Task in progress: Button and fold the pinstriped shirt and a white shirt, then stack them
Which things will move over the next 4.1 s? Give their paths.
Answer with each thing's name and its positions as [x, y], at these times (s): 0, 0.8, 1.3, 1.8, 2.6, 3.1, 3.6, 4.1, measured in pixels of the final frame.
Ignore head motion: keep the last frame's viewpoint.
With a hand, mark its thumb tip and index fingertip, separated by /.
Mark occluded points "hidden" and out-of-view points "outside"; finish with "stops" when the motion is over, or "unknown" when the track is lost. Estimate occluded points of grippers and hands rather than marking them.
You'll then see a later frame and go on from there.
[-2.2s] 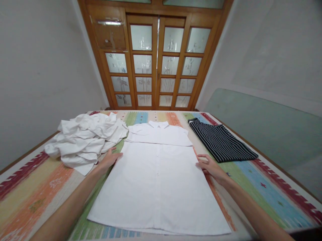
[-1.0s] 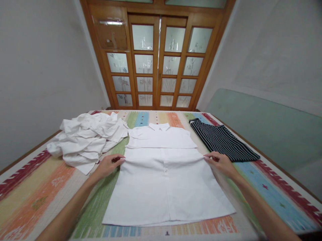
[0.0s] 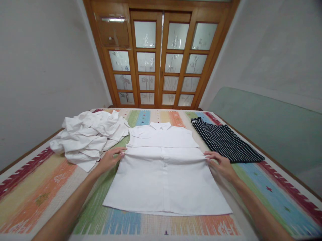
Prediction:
white collared shirt: [164, 165] [163, 164] [163, 167] [163, 167] [164, 167] [163, 152] [163, 153] [162, 150]
left hand: [126, 154]/[125, 157] [126, 150]/[124, 154] [128, 153]/[124, 156] [127, 156]/[121, 158] [122, 161]/[117, 159] [128, 142]/[123, 142] [127, 151]/[124, 138] [128, 136]/[126, 133]
right hand: [207, 160]/[206, 161] [204, 153]/[204, 155] [199, 156]/[201, 159] [200, 158]/[203, 160] [207, 169]/[205, 164] [202, 146]/[203, 144] [203, 155]/[201, 141] [196, 138]/[201, 134]

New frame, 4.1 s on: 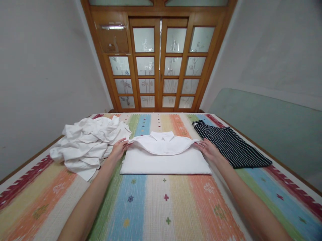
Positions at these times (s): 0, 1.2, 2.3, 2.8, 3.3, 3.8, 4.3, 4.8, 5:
left hand: [129, 142]/[127, 138] [129, 139]/[129, 137] [129, 162]/[125, 162] [127, 165]/[123, 163] [126, 171]/[123, 166] [126, 173]/[122, 168] [124, 164]/[122, 158] [159, 144]/[158, 138] [160, 142]/[160, 137]
right hand: [199, 142]/[203, 138] [194, 138]/[194, 136] [204, 164]/[204, 158] [209, 168]/[209, 161] [209, 173]/[208, 165] [210, 174]/[209, 166] [207, 165]/[205, 159] [163, 140]/[164, 134] [161, 142]/[161, 137]

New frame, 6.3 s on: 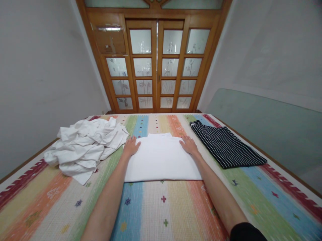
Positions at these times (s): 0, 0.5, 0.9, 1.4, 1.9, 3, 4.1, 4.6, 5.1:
white collared shirt: [162, 158] [162, 158] [162, 158] [162, 158] [162, 158] [162, 158] [162, 159] [168, 170] [162, 167]
left hand: [140, 142]/[135, 137] [140, 143]/[136, 138] [139, 142]/[135, 138] [138, 141]/[135, 136] [160, 143]/[157, 135] [170, 174]/[168, 159] [168, 179]/[167, 162] [147, 164]/[147, 154] [139, 152]/[138, 146]
right hand: [181, 141]/[182, 137] [182, 142]/[182, 137] [183, 142]/[185, 137] [183, 142]/[185, 137] [183, 142]/[185, 137] [173, 141]/[172, 135] [157, 139]/[160, 134] [174, 145]/[179, 138] [185, 151]/[185, 143]

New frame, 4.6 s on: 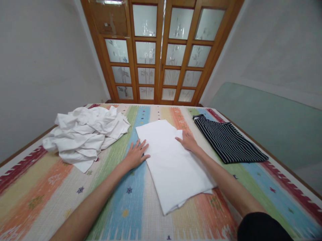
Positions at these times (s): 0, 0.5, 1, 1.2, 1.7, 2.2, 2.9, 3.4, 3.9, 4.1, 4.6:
white collared shirt: [169, 163] [162, 160] [162, 158] [162, 158] [163, 158] [165, 158] [166, 159] [170, 160] [163, 166] [162, 164] [164, 167]
left hand: [149, 156]/[149, 146] [140, 144]/[140, 138] [142, 143]/[138, 134] [145, 142]/[140, 134] [147, 143]/[146, 138] [145, 144]/[145, 138] [141, 141]/[141, 139] [142, 142]/[139, 141] [145, 142]/[139, 141] [141, 143]/[138, 141] [167, 174]/[164, 154]
right hand: [175, 138]/[181, 132] [188, 145]/[188, 137] [181, 148]/[181, 135] [180, 147]/[178, 139] [185, 148]/[182, 140] [186, 143]/[186, 138] [194, 142]/[194, 139] [206, 143]/[205, 139] [185, 144]/[186, 143] [184, 141]/[182, 141] [163, 158]/[160, 148]

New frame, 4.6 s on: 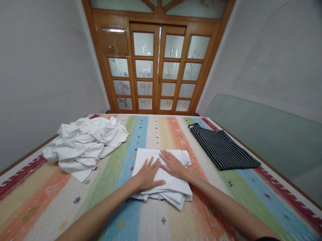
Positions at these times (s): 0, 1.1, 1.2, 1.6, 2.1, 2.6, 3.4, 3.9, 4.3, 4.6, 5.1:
white collared shirt: [161, 175] [160, 173] [160, 170] [170, 165] [169, 165] [170, 164] [179, 157] [220, 133] [227, 147] stops
left hand: [164, 182]/[161, 162] [151, 160]/[153, 153] [149, 159]/[152, 155] [156, 168]/[152, 176] [151, 159]/[147, 155] [157, 159]/[157, 158] [164, 152]/[163, 146] [200, 126]/[195, 119] [210, 139]/[205, 138] [211, 144]/[202, 138] [211, 145]/[209, 136]
right hand: [161, 165]/[158, 155] [175, 199]/[163, 191] [181, 186]/[170, 181] [192, 165]/[188, 160] [185, 164]/[184, 162] [183, 161]/[183, 161] [194, 155]/[188, 148] [236, 130]/[231, 123] [240, 146]/[240, 146] [238, 148]/[238, 147] [239, 143]/[239, 135]

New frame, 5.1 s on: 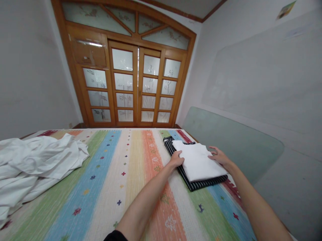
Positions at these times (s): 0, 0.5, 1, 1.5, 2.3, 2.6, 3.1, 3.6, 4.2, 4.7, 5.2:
crumpled white shirt: [36, 158] [36, 158] [36, 158] [36, 158] [34, 163] [35, 162] [102, 171] [102, 178] [109, 174] [126, 171] [128, 173]
left hand: [183, 161]/[182, 151] [182, 163]/[180, 151] [170, 167]/[173, 163] [90, 157]/[95, 151] [61, 164]/[64, 165] [73, 157]/[77, 160] [130, 178]/[130, 182] [115, 159]/[116, 163] [104, 148]/[107, 154] [110, 187]/[115, 175] [105, 180]/[104, 177]
right hand: [208, 156]/[207, 148] [206, 159]/[207, 156] [196, 156]/[197, 152] [180, 158]/[181, 153] [134, 165]/[135, 160] [134, 166]/[135, 160] [135, 167]/[133, 160] [133, 164]/[132, 164] [144, 135]/[147, 137] [169, 133]/[172, 135] [143, 162]/[142, 158]

